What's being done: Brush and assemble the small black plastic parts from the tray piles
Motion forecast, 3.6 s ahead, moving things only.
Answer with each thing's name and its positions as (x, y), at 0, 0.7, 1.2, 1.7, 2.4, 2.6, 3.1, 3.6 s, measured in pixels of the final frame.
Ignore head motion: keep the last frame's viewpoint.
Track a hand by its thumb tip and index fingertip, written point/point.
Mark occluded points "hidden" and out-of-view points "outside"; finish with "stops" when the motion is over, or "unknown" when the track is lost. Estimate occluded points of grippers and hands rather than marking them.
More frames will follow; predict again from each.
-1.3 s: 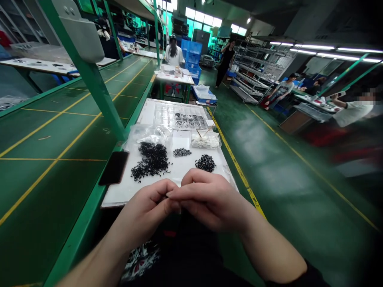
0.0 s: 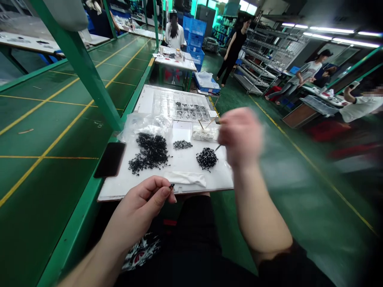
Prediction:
thin blue-handled brush: (219, 147) (210, 151) (207, 153) hidden hidden hidden (185, 192) (218, 184)
small black plastic part: (172, 186) (156, 180) (161, 180) (189, 192) (185, 197) (178, 195) (165, 192) (177, 185)
tiny dark insert piece: hidden hidden hidden (200, 186) (188, 198) hidden hidden hidden
left hand: (170, 185)/(168, 189) (156, 178)/(155, 183) (162, 182)/(158, 184) (185, 192)/(183, 199) (181, 195)/(184, 203) (179, 196)/(185, 200) (175, 192)/(171, 193) (178, 187)/(177, 194)

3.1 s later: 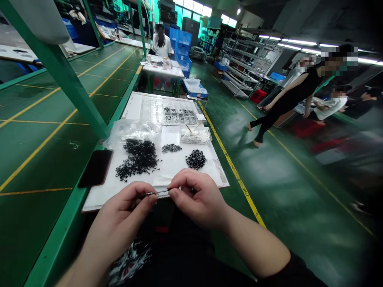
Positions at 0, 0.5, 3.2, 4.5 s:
thin blue-handled brush: (167, 191) (194, 180) hidden hidden
small black plastic part: (149, 194) (161, 186) (160, 187) hidden
left hand: (158, 193)/(156, 195) (161, 187)/(162, 194) (162, 187)/(161, 194) (157, 202)/(161, 211)
right hand: (170, 195)/(169, 194) (244, 164)/(243, 183) (170, 173)/(171, 172) (163, 203)/(158, 203)

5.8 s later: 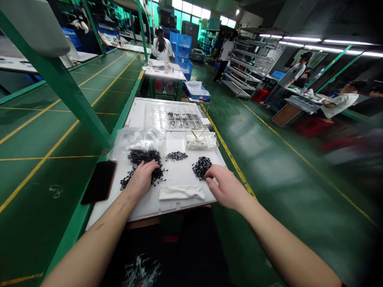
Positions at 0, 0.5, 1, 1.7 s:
right hand: (207, 181)/(206, 182) (238, 120)/(230, 128) (234, 137)/(231, 136) (210, 195)/(211, 184)

